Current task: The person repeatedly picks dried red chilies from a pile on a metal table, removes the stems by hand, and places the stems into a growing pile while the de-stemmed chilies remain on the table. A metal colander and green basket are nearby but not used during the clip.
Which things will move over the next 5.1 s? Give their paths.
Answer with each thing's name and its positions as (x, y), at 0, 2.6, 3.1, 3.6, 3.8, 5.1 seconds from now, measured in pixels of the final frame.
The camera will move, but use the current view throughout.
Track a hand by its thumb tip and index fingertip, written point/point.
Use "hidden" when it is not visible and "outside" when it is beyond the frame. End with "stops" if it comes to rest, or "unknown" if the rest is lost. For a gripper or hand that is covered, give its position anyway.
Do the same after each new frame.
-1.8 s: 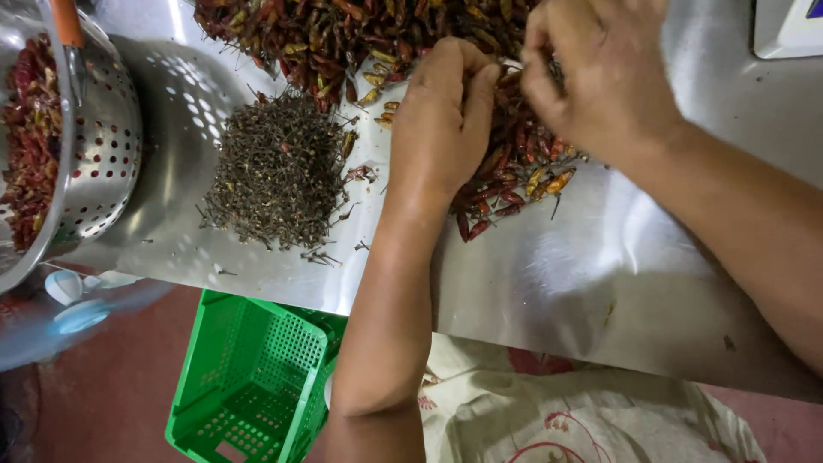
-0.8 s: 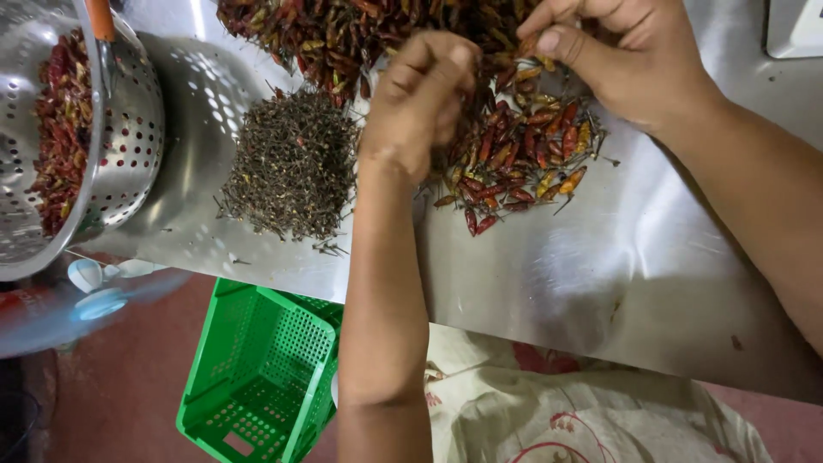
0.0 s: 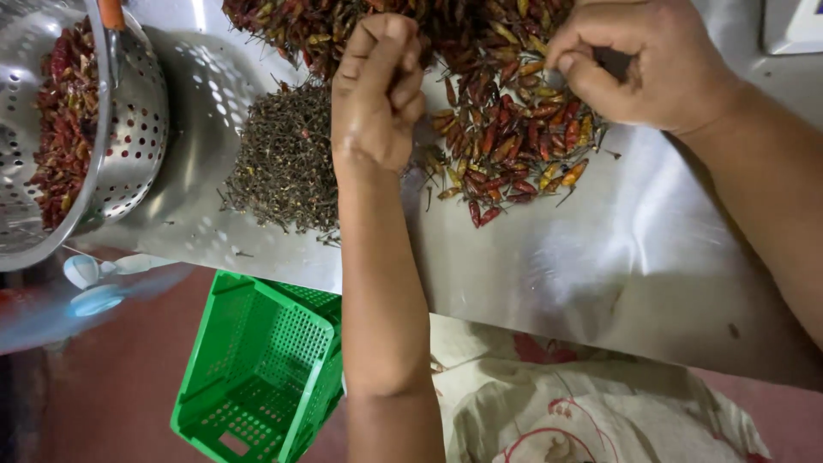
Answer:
left hand: (397, 29)/(404, 37) (399, 176)/(397, 191) (531, 149)/(506, 116) (471, 188)/(458, 195) (468, 186)/(458, 199) (469, 225)/(463, 224)
right hand: (562, 50)/(553, 68) (569, 6)/(559, 12) unknown

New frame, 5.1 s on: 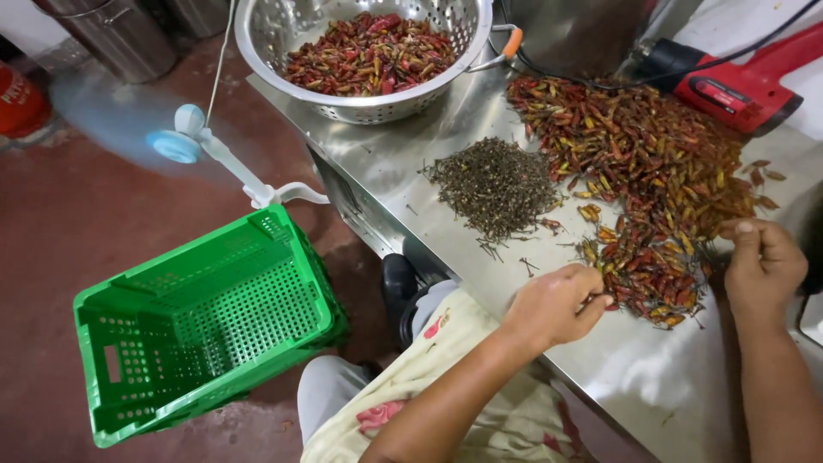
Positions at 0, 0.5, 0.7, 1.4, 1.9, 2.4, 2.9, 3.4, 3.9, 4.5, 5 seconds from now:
left hand: (605, 300)/(593, 299) (605, 300)/(593, 296) (606, 300)/(593, 298) (615, 265)/(612, 280) (709, 190)/(678, 200) (655, 169)/(628, 179) (662, 184)/(639, 195) (670, 189)/(653, 204) (689, 233)/(682, 232) stops
right hand: (750, 223)/(729, 230) (746, 221)/(726, 230) (701, 234)/(698, 240) (667, 244)/(658, 242) (692, 234)/(688, 233) (641, 271)/(636, 249) (641, 278)/(641, 241) (678, 238)/(669, 230) (691, 234)/(701, 222) (685, 236)/(695, 221) (693, 230)/(698, 231)

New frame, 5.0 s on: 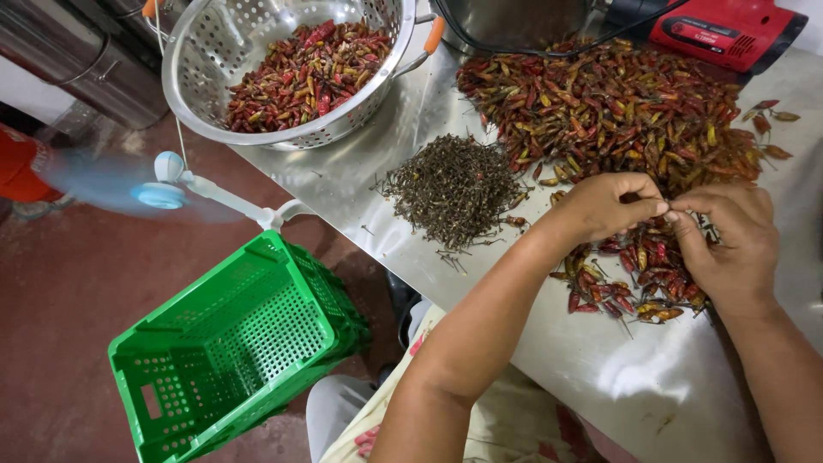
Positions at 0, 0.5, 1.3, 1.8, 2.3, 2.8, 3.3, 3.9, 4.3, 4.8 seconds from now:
handful of dark chili stems: (706, 229) (704, 231) hidden hidden (691, 246) (692, 243) (691, 243) (691, 244) (694, 242) hidden
left hand: (665, 207)/(657, 216) (658, 200)/(647, 210) (631, 141)/(636, 159) (630, 139)/(631, 152) (640, 155)/(644, 163) (635, 146)/(645, 164) (622, 163)/(652, 141) (615, 159)/(640, 126) (620, 145)/(637, 133) (622, 148)/(640, 140)
right hand: (673, 206)/(678, 206) (672, 210)/(673, 214) (626, 259)/(629, 244) (637, 248)/(632, 248) (652, 232)/(652, 227) (653, 229)/(655, 227) (652, 230)/(655, 226) (653, 228)/(655, 226) (656, 229)/(655, 222) (620, 262)/(613, 246)

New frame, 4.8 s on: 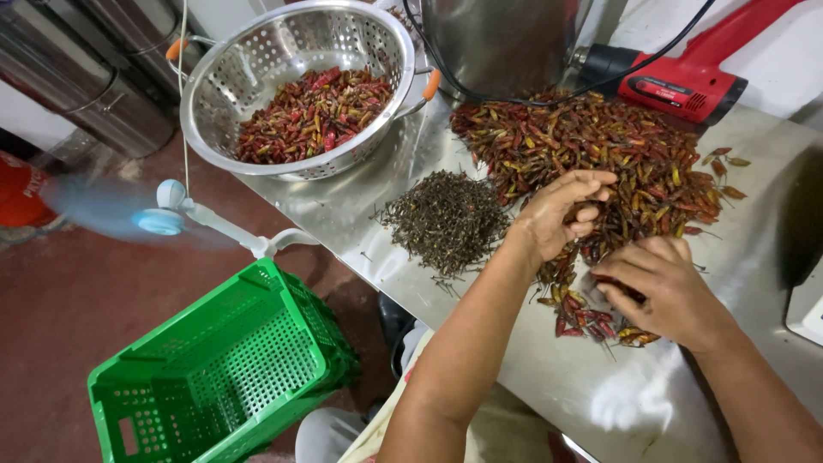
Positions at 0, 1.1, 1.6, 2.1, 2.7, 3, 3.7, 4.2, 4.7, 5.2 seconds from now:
dried red chili: hidden (660, 246) (651, 244) (650, 242) (641, 239) (639, 235) hidden hidden hidden hidden
left hand: (597, 186)/(613, 179) (655, 238)/(641, 241) (649, 239)/(643, 240) (648, 238)/(643, 241) (639, 232)/(632, 232) (638, 227)/(631, 230) (626, 191)/(634, 215) (653, 222)/(650, 218) (661, 229)/(646, 211) (656, 222)/(641, 211)
right hand: (601, 289)/(594, 274) (645, 251)/(656, 240) (639, 251)/(652, 238) (643, 249)/(656, 235) (645, 241)/(647, 237) (652, 238)/(652, 236) (659, 238)/(659, 241) (641, 255)/(639, 254) (637, 265)/(632, 261) (627, 269)/(630, 255)

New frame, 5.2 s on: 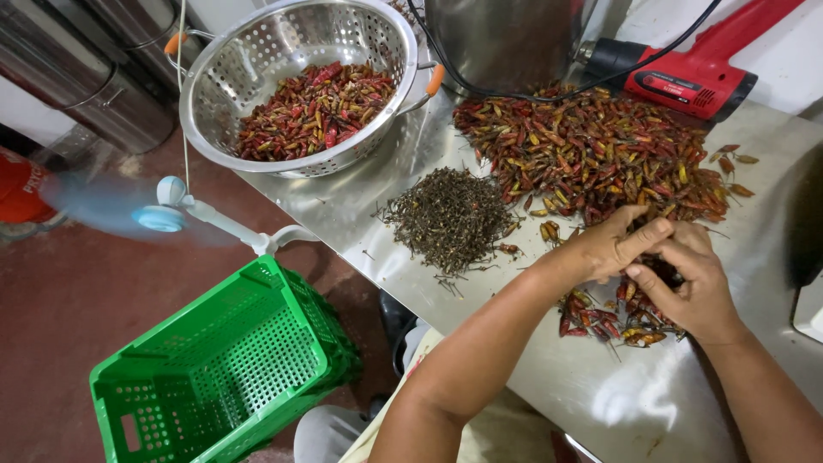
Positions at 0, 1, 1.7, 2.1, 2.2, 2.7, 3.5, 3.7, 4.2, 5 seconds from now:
dried red chili: hidden (632, 230) (654, 235) (648, 238) (647, 237) (651, 236) hidden hidden hidden hidden
left hand: (662, 220)/(645, 207) (643, 235)/(639, 208) (636, 244)/(651, 219) (642, 229)/(640, 206) (642, 231)/(645, 212) (647, 233)/(656, 225) (643, 241)/(643, 215) (642, 239)/(643, 214) (653, 243)/(648, 233) (653, 237)/(642, 235)
right hand: (631, 267)/(634, 253) (649, 244)/(648, 238) (675, 230)/(675, 230) (664, 236)/(670, 235) (657, 240)/(660, 238) (661, 238)/(665, 235) (654, 238)/(644, 228) (653, 236)/(640, 235) (650, 230)/(648, 233) (653, 229)/(655, 240)

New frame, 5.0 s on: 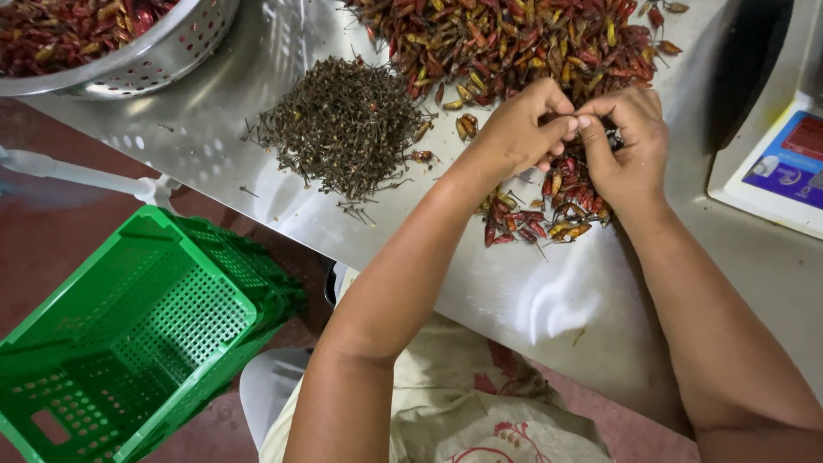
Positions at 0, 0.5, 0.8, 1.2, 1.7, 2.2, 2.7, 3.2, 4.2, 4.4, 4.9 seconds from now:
left hand: (580, 121)/(569, 120) (574, 127)/(566, 130) (573, 133)/(564, 134) (576, 135)/(566, 135) (570, 140)/(562, 140) (573, 138)/(566, 134) (569, 124)/(565, 119) (577, 98)/(558, 109) (581, 131)/(567, 136) (579, 128)/(564, 135) (567, 97)/(560, 108)
right hand: (581, 110)/(583, 123) (585, 115)/(584, 127) (584, 116)/(578, 130) (584, 118)/(581, 129) (578, 124)/(575, 137) (588, 112)/(586, 119) (591, 108)/(590, 113) (596, 106)/(595, 112) (583, 117)/(581, 119) (582, 116)/(580, 120) (619, 104)/(606, 97)

